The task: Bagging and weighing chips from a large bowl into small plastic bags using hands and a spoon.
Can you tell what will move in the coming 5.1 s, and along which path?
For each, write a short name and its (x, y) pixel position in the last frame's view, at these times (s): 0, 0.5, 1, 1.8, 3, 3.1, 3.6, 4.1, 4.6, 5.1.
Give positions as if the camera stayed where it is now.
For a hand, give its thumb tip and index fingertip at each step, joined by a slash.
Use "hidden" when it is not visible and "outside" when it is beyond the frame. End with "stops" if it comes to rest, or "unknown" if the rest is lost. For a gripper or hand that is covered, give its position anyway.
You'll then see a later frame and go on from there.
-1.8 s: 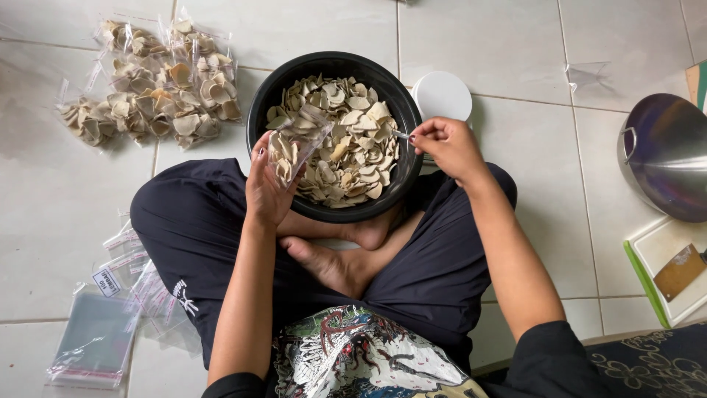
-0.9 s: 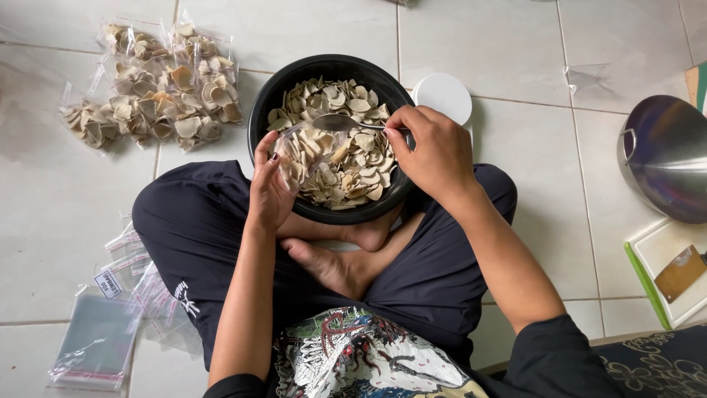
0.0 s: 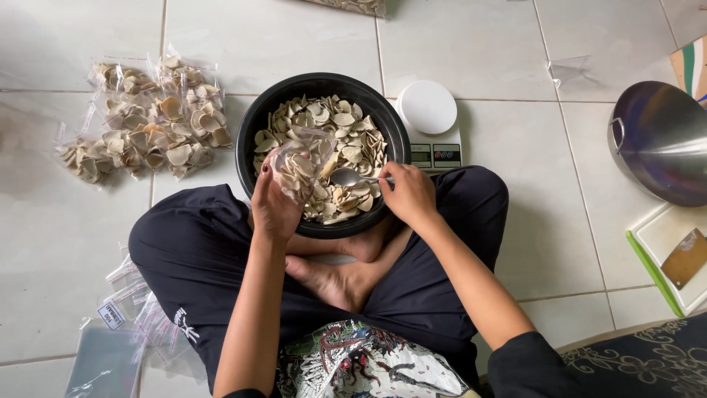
small clear bag of chips: (298, 166) (305, 168) (332, 153) (449, 109) (431, 114) (431, 114) (431, 114) (431, 114) (431, 114) (439, 113)
metal spoon: (358, 178) hidden hidden (337, 169) stops
left hand: (263, 162)/(276, 145) (289, 170)/(276, 147) (286, 166)/(274, 152) (301, 187)/(298, 178) (299, 188)/(300, 185) (299, 187)/(300, 185) (302, 199)/(302, 195) stops
right hand: (382, 181)/(383, 179) (327, 189)/(338, 149) (361, 147)/(360, 146) (466, 116)/(466, 118) (455, 140)/(455, 139) (460, 151)/(462, 148) (463, 160)/(467, 166) (441, 156)/(442, 136) (438, 149)/(442, 128) (460, 128)/(456, 104)

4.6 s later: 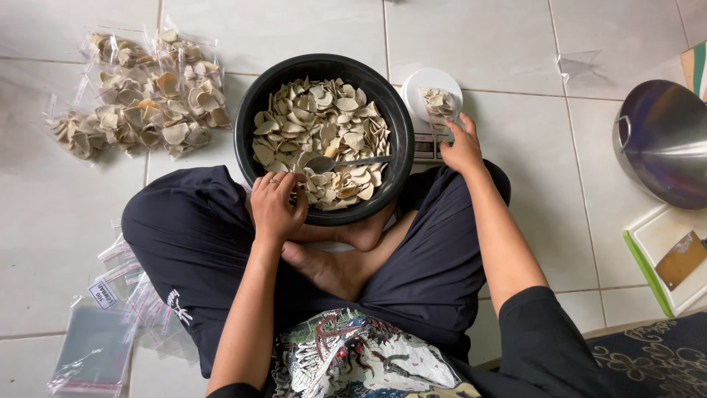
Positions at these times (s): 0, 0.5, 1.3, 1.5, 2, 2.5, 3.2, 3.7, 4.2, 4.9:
small clear bag of chips: (439, 105) (447, 106) (334, 165) (304, 152) (292, 154) (293, 154) (295, 156) (294, 160) (287, 163) (311, 161)
metal spoon: (345, 163) (345, 163) (345, 163) (345, 163) (355, 162) (420, 130) (370, 143) (405, 132) (363, 170) (357, 172)
left hand: (303, 188)/(304, 184) (302, 187)/(303, 182) (342, 173)/(334, 155) (313, 163)/(302, 146) (300, 166)/(286, 154) (301, 164)/(289, 158) (304, 166)/(294, 156) (270, 154)/(288, 148) (258, 161)/(281, 151) (290, 164)/(288, 145)
right hand: (444, 143)/(449, 121) (468, 122)/(465, 97) (388, 155)/(359, 143) (391, 135)/(381, 124) (377, 162)/(379, 159) (493, 116)/(478, 116) (419, 130)/(407, 132) (424, 125)/(417, 127) (393, 170)/(391, 162) (348, 144)/(345, 147)

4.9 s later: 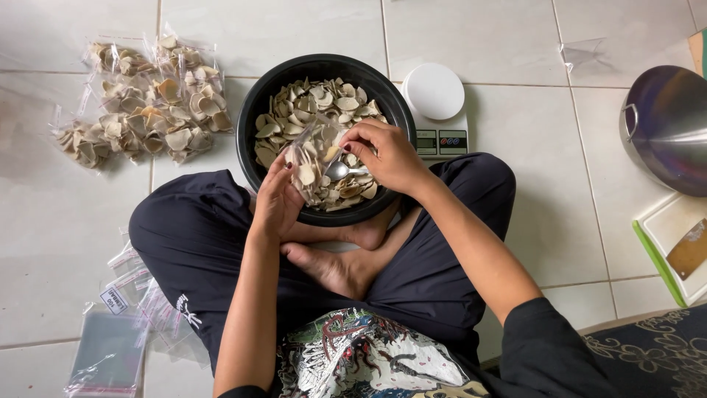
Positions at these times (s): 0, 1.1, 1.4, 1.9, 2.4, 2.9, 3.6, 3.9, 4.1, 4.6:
small clear bag of chips: (312, 160) (445, 93) (441, 99) (442, 95) (442, 95) (442, 95) (441, 98) (448, 96) (424, 94) (352, 203)
left hand: (290, 164)/(289, 145) (287, 167)/(293, 150) (287, 167)/(293, 150) (286, 167)/(293, 150) (286, 167)/(293, 149) (284, 166)/(292, 149) (281, 165)/(288, 147) (283, 164)/(289, 148) (292, 167)/(291, 146) (335, 199)/(344, 177)
right hand: (347, 142)/(344, 146) (465, 104)/(459, 96) (449, 126)/(450, 110) (444, 126)/(445, 107) (465, 130)/(468, 124) (464, 130)/(465, 124) (448, 120)/(458, 110) (469, 96)/(469, 87) (446, 100)/(447, 84) (363, 175)/(343, 188)

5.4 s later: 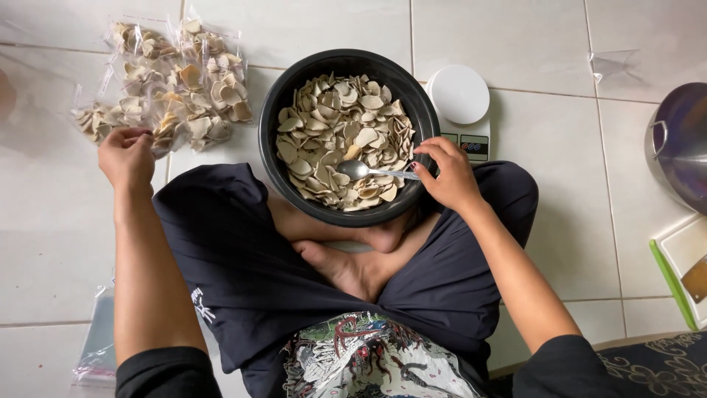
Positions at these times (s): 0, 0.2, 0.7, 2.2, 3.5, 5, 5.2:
small clear bag of chips: (162, 133) (169, 146) (175, 151) stops
empty clear plastic bag: hidden hidden hidden (165, 280) (326, 173) (356, 168) (357, 170)
left hand: (146, 138)/(145, 133) (149, 145)/(150, 142) (139, 144)/(134, 137) (201, 291)/(192, 291) (312, 186)/(284, 165) (336, 160)/(336, 161) (335, 159)/(335, 159)
right hand: (418, 168)/(417, 154) (417, 172)/(416, 157) (413, 172)/(410, 161) (403, 178)/(406, 176) (396, 172)/(398, 177) (385, 155)/(383, 161) (385, 156)/(384, 161)

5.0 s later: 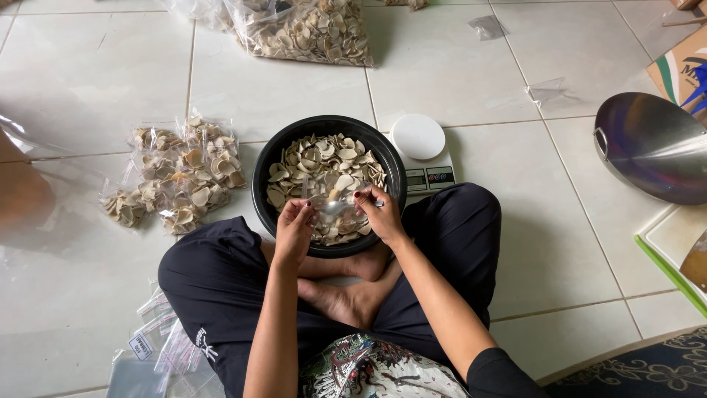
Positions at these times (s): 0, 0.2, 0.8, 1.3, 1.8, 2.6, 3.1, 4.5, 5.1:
metal spoon: (350, 206) (351, 206) (351, 204) (359, 182) (343, 217) (335, 221) (335, 216) (333, 182) (327, 196)
empty clear plastic bag: (329, 206) (330, 207) (327, 196) (292, 190) (290, 189) (290, 192) (287, 190) (308, 146) (213, 206)
left hand: (310, 201)/(310, 202) (308, 200)/(309, 201) (310, 205)/(298, 200) (291, 198)/(289, 208) (291, 194)/(291, 205) (291, 194)/(292, 205) (289, 198)/(293, 206) (338, 221)/(322, 196) (292, 200)/(295, 193)
right hand: (354, 191)/(354, 197) (352, 191)/(354, 197) (363, 184)/(359, 192) (389, 181)/(371, 189) (401, 196)/(380, 218) (389, 205)/(363, 225) (382, 206)/(357, 220) (359, 211)/(347, 216) (357, 217)/(344, 220)

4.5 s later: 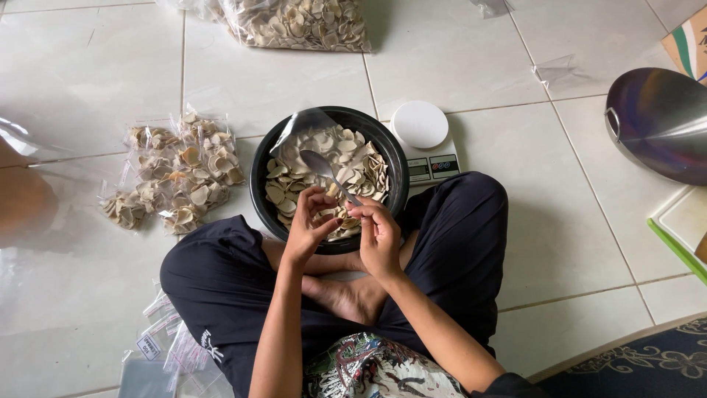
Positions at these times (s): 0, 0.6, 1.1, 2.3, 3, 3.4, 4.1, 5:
metal spoon: (333, 180) (328, 193) (333, 195) (339, 192) (333, 203) (335, 205) (337, 209) (362, 217)
empty clear plastic bag: (306, 142) (213, 207) (210, 213) (318, 192) (322, 195) (320, 194) (318, 199) (320, 194)
left hand: (339, 218)/(323, 193) (293, 198)/(296, 190) (240, 232)/(227, 213) (318, 221)/(316, 191) (318, 202)/(313, 198) (302, 202)/(307, 188) (304, 200)/(302, 197) (322, 202)/(321, 198)
right hand: (361, 209)/(348, 215) (359, 214)/(346, 218) (361, 214)/(350, 218) (367, 211)/(364, 201) (365, 212)/(359, 203) (367, 212)/(363, 203) (370, 212)/(367, 203) (397, 189)/(377, 195)

